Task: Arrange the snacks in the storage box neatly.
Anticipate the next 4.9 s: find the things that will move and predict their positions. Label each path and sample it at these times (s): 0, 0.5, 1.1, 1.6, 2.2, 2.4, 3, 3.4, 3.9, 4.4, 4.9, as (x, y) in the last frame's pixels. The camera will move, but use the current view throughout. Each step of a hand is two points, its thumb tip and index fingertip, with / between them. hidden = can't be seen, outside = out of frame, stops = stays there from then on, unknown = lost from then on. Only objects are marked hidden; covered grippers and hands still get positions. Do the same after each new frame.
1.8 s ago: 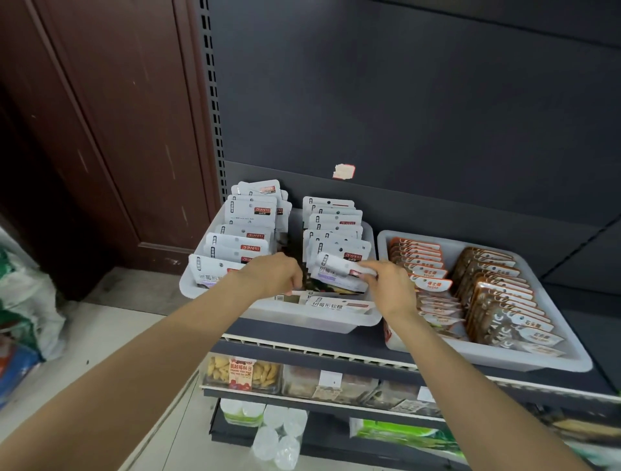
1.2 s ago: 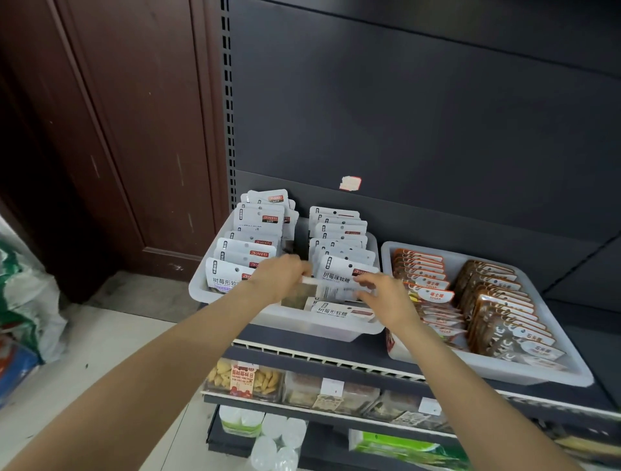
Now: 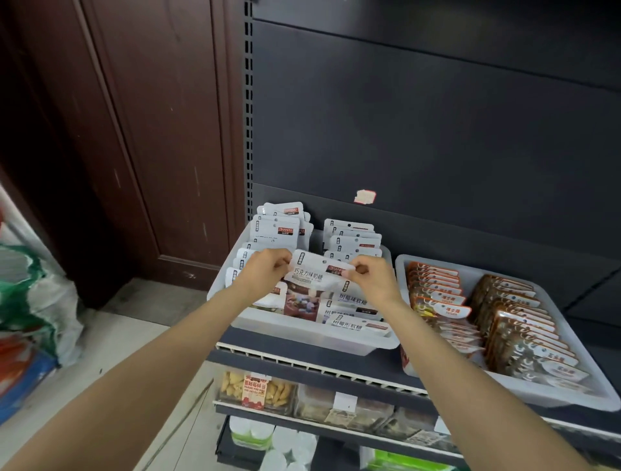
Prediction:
white chocolate milk candy pouch: (314, 282) (297, 291) (304, 297) (291, 292) (275, 273) stops
white raspberry gummy pouch: (357, 286) (357, 286) (357, 286) (357, 286) (380, 287) (367, 278) (357, 271) (336, 269) (354, 267) (366, 284) (363, 289)
white raspberry gummy pouch: (353, 301) (353, 301) (352, 307) (353, 306) (374, 302) (380, 301) (380, 301) (366, 293) (361, 301) stops
left hand: (288, 266)/(291, 272) (280, 274)/(290, 259) (274, 275)/(297, 272) (268, 272)/(283, 268) (386, 311)/(376, 288) (356, 287)/(362, 283) (338, 259)/(337, 254) (312, 262)/(314, 245) (334, 262)/(341, 250) (354, 275)/(346, 285) (347, 272)/(336, 261)
right hand: (342, 272)/(343, 269) (302, 271)/(302, 273) (368, 303)/(361, 299) (367, 302)/(363, 298) (383, 277)/(377, 283) (389, 286)/(385, 264) (383, 273)/(380, 271) (381, 299)/(388, 279) (383, 295)/(381, 287) (371, 304)/(381, 275) (369, 285)/(371, 273)

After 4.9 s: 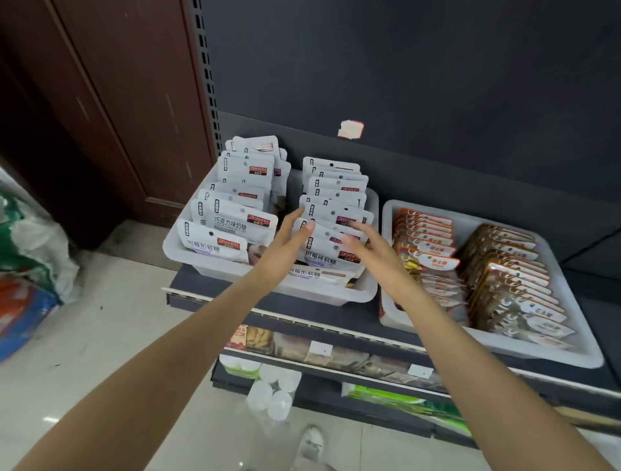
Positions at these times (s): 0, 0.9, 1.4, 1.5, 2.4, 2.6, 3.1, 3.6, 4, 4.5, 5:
white raspberry gummy pouch: (334, 239) (340, 225) stops
bunch of white snack pouches: (335, 176) (335, 176) (343, 183) (353, 181) (349, 177) (342, 185) (344, 197) (344, 177) (343, 173) (344, 175) (344, 179)
left hand: (314, 219)/(307, 206) (325, 186)/(308, 176) (332, 182)/(324, 163) (336, 188)/(337, 166) (336, 160)/(328, 156) (319, 175)/(314, 168) (326, 190)/(316, 182) (325, 172)/(315, 170) (330, 164)/(315, 156) (328, 166)/(318, 158) (322, 188)/(321, 187)
right hand: (340, 235)/(347, 220) (361, 208)/(377, 186) (346, 203)/(354, 191) (355, 204)/(356, 197) (357, 184)/(359, 182) (355, 187)/(368, 180) (354, 213)/(369, 194) (362, 183)/(376, 176) (356, 174)/(370, 167) (360, 171)/(377, 159) (360, 207)/(357, 196)

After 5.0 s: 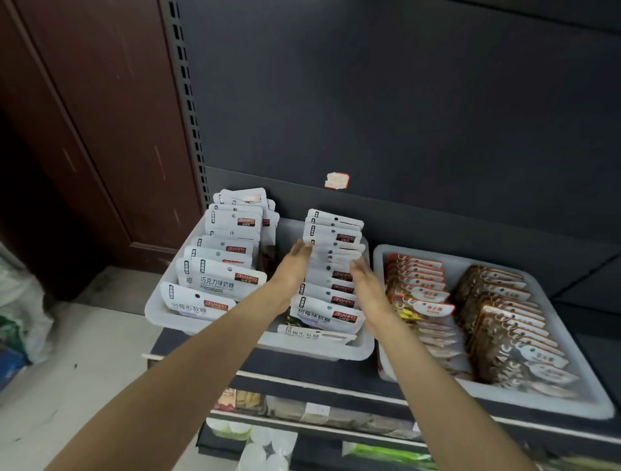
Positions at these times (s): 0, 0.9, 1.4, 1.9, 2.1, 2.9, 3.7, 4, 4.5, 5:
left hand: (312, 239)/(311, 237) (309, 269)/(306, 258) (304, 244)/(294, 234) (308, 238)/(311, 235) (317, 232)/(312, 227) (314, 245)/(306, 222) (310, 223)/(310, 228) (310, 223)/(306, 220) (311, 222)/(312, 205) (311, 228)/(312, 218)
right hand: (351, 258)/(347, 245) (347, 292)/(357, 275) (354, 264)/(364, 249) (361, 260)/(367, 246) (353, 251)/(354, 232) (362, 234)/(361, 236) (358, 234)/(355, 232) (364, 227)/(361, 222) (355, 228)/(355, 212) (362, 231)/(359, 216)

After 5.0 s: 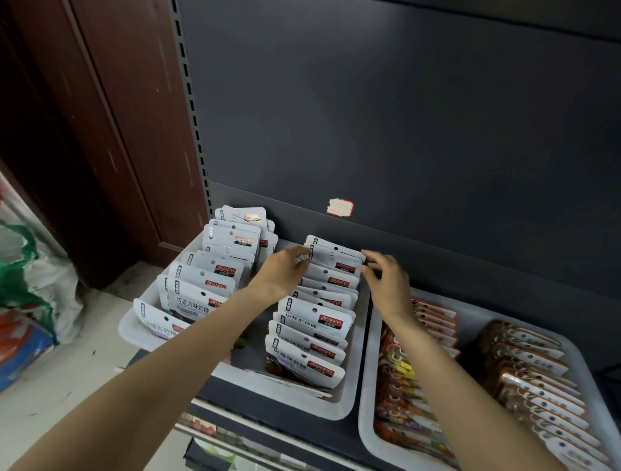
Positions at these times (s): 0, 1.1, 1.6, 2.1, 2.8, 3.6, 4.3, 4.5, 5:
white fruit gummy pouch: (244, 214) (244, 214) (244, 214) (244, 214) (244, 214) (244, 214) (244, 214) (242, 221) (229, 235)
small stack of white snack pouches: (231, 239) (231, 239) (231, 239) (231, 239) (231, 239) (228, 238) (245, 251) (244, 249) (233, 272)
left hand: (304, 257)/(309, 246) (281, 307)/(276, 285) (271, 345)/(263, 311) (286, 286)/(275, 273) (305, 253)/(310, 270) (169, 236)/(183, 228) (210, 236)/(214, 228) (208, 236)/(213, 229) (184, 256)/(200, 258)
right hand: (362, 266)/(362, 249) (339, 339)/(360, 318) (308, 369)/(345, 338) (347, 324)/(367, 300) (350, 285)/(370, 271) (244, 244)/(250, 227) (254, 241)/(256, 242) (263, 228)/(269, 214) (257, 229)/(256, 225)

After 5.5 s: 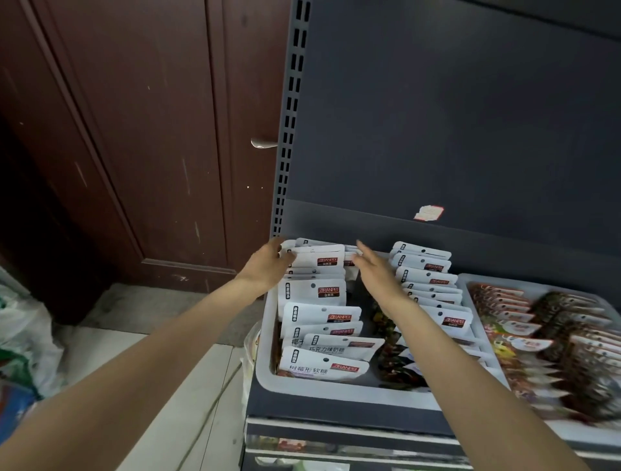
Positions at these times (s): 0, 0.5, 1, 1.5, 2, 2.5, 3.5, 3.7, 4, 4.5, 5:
white chocolate milk candy pouch: (343, 348) (343, 348) (343, 348) (343, 348) (343, 348) (343, 348) (326, 349) (322, 346) (333, 357) hidden hidden
small stack of white snack pouches: (316, 259) (322, 262) (325, 265) (319, 274) (322, 265) stops
left hand: (293, 250)/(290, 235) (292, 246)/(289, 236) (299, 264)/(303, 264) (285, 272)/(287, 268) (300, 283)/(300, 274) (311, 275)/(293, 251) (296, 315)/(282, 291) (314, 335)/(302, 293) (324, 351)/(319, 300) (364, 331)/(350, 279) (363, 318)/(339, 267)
right hand: (353, 251)/(355, 237) (350, 260)/(352, 251) (340, 282)/(333, 288) (345, 273)/(348, 272) (347, 290)/(340, 289) (336, 286)/(342, 258) (351, 331)/(379, 300) (335, 330)/(347, 290) (350, 333)/(355, 300) (385, 288)/(382, 254) (367, 277)/(347, 253)

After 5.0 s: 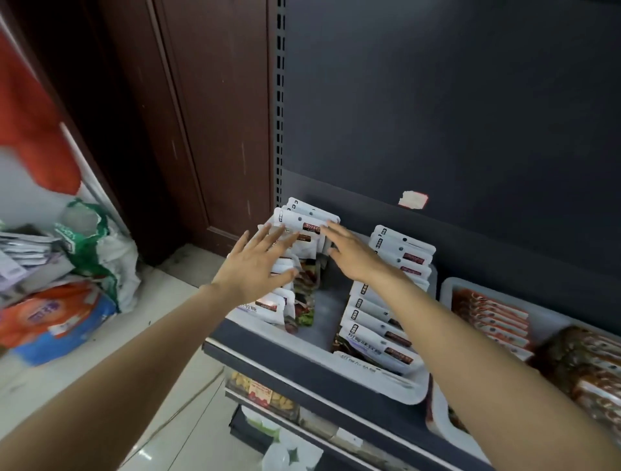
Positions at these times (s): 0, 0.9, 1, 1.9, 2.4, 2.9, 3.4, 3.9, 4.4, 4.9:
small stack of white snack pouches: (302, 226) (302, 226) (302, 226) (302, 226) (286, 221) (290, 213) (289, 226) (286, 219) (295, 221) hidden
white raspberry gummy pouch: (305, 296) (305, 296) (305, 296) (305, 300) (305, 295) (311, 288) (316, 278) (319, 249) (324, 219) (291, 230)
left hand: (297, 269)/(297, 227) (295, 266)/(301, 231) (296, 268)/(302, 232) (297, 275)/(301, 239) (293, 258)/(294, 231) (287, 256)/(299, 247) (294, 271)/(296, 258) (306, 266)/(307, 228) (281, 242)/(290, 226) (270, 247)/(269, 230)
right hand: (329, 246)/(319, 222) (314, 260)/(321, 251) (317, 276)/(326, 268) (316, 301)/(312, 298) (326, 283)/(325, 285) (335, 273)/(331, 272) (325, 277)/(337, 277) (354, 249)/(344, 238) (363, 231)/(356, 224) (312, 245)/(313, 235)

